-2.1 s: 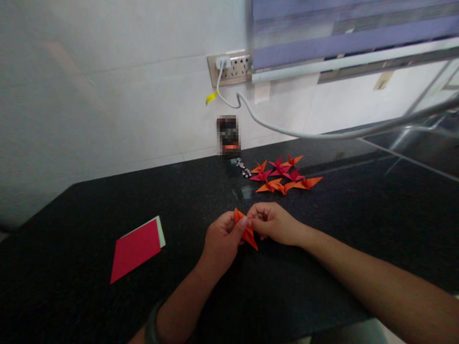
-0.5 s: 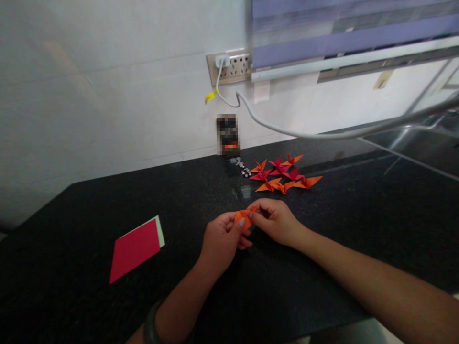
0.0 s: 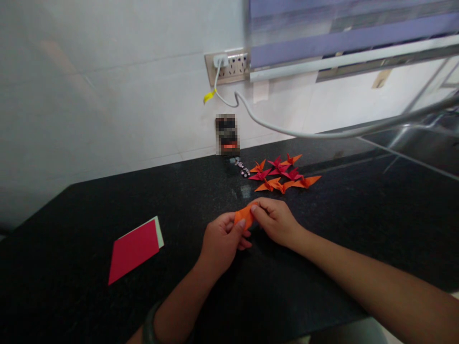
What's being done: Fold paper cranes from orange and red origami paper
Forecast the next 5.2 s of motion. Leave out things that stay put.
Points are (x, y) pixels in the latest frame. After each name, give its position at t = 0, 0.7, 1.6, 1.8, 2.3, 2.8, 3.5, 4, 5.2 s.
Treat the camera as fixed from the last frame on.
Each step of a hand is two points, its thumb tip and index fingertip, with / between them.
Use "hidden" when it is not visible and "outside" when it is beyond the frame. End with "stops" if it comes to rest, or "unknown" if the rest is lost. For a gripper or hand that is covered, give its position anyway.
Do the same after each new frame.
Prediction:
left hand: (247, 220)/(248, 218) (244, 218)/(244, 222) (250, 222)/(249, 227) (247, 220)/(248, 225) (240, 215)/(232, 211) (249, 221)/(250, 213) (247, 222)/(250, 215) (246, 224)/(251, 220) (246, 222)/(249, 219)
right hand: (252, 207)/(248, 216) (248, 213)/(245, 215) (250, 202)/(260, 222) (259, 191)/(257, 215) (247, 219)/(246, 219) (250, 216)/(242, 216) (254, 209)/(248, 199) (255, 202)/(253, 204) (255, 204)/(251, 201)

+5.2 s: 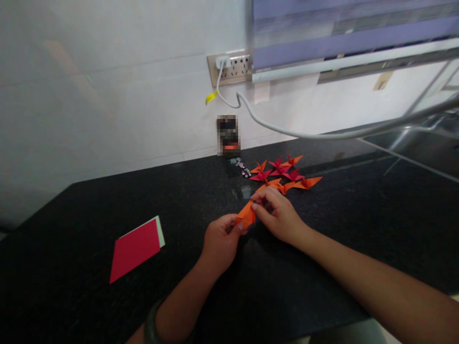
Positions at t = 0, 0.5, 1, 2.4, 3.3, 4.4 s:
right hand: (256, 205)/(252, 201) (256, 206)/(257, 212) (255, 215)/(253, 216) (251, 218)/(249, 222) (250, 220)/(255, 228) (246, 225)/(252, 228)

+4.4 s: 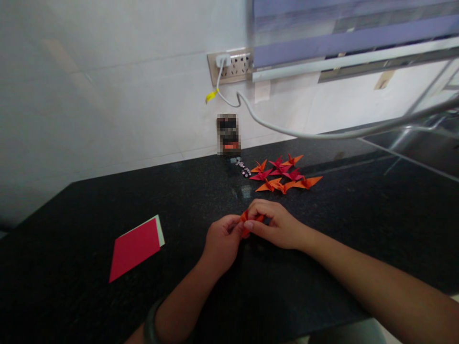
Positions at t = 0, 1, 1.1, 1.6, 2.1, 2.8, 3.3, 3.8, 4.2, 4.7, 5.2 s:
right hand: (246, 225)/(252, 228) (247, 228)/(250, 227) (246, 226)/(251, 227) (246, 225)/(252, 227) (247, 226)/(251, 227) (247, 227)/(252, 228) (247, 224)/(253, 225) (260, 225)/(248, 219) (251, 224)/(246, 216) (250, 222)/(247, 220) (250, 225)/(243, 223)

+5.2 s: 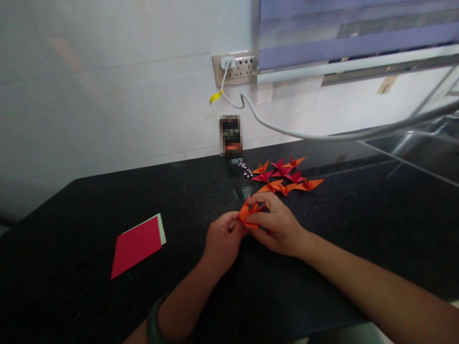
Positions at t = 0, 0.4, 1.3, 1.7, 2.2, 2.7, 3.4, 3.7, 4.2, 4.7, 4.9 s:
partly folded orange paper crane: (248, 215) (243, 214) (242, 216) (241, 217) (245, 216) (246, 223) (243, 221) (240, 221) (243, 223) (245, 227) (240, 223)
left hand: (249, 221)/(250, 217) (244, 218)/(244, 216) (236, 210)/(249, 217) (241, 214)/(250, 217) (248, 217)/(253, 218) (248, 220)/(254, 225) (244, 218)/(248, 225) (244, 218)/(246, 220) (245, 216)/(249, 223) (249, 219)/(253, 229) (241, 213)/(247, 225)
right hand: (252, 225)/(244, 223) (253, 222)/(240, 218) (251, 223)/(239, 221) (250, 224)/(243, 220) (250, 216)/(259, 228) (248, 217)/(249, 214) (249, 208)/(251, 220) (244, 216)/(248, 217) (244, 219)/(248, 220) (242, 223)/(250, 223) (242, 218)/(251, 225)

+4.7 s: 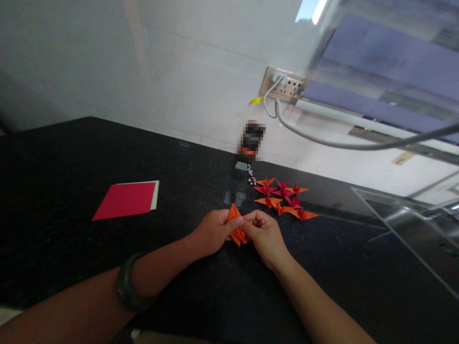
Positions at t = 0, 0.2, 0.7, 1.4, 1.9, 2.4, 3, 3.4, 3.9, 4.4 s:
partly folded orange paper crane: (237, 225) (233, 219) (233, 220) (234, 218) (235, 219) (236, 220) (233, 213) (233, 215) (232, 223) (237, 219)
left hand: (244, 219)/(242, 230) (239, 211)/(239, 225) (239, 210)/(240, 228) (240, 211)/(241, 225) (240, 211)/(240, 229) (241, 214)/(240, 232) (238, 208)/(243, 213) (240, 210)/(248, 211) (233, 200)/(244, 218) (245, 214)/(241, 221)
right hand: (236, 220)/(243, 224) (238, 216)/(243, 226) (237, 219)/(242, 234) (234, 222)/(237, 240) (231, 226)/(235, 242) (229, 228)/(231, 242) (231, 225)/(238, 244) (237, 219)/(234, 225) (232, 229)/(241, 245) (236, 223)/(235, 236)

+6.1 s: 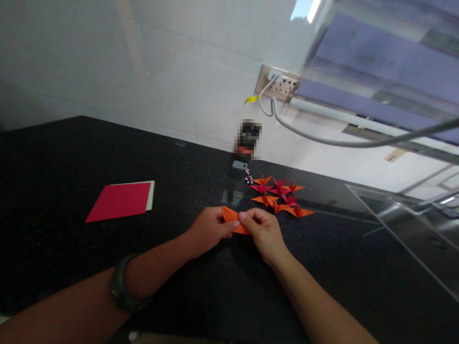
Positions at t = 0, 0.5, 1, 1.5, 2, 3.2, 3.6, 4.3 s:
partly folded orange paper crane: (235, 221) (232, 216) (228, 213) (228, 216) (230, 219) (225, 212) (226, 216) (232, 223)
left hand: (243, 223)/(241, 225) (237, 219)/(238, 220) (234, 215)/(236, 215) (235, 217)/(236, 219) (235, 219)/(236, 221) (234, 210)/(234, 215) (234, 210)/(233, 218) (236, 215)/(233, 224)
right hand: (240, 214)/(241, 223) (241, 216)/(238, 213) (239, 219)/(232, 208) (240, 218)/(234, 216) (241, 219)/(239, 221) (235, 223)/(225, 213) (237, 221)/(228, 219) (237, 216)/(238, 221)

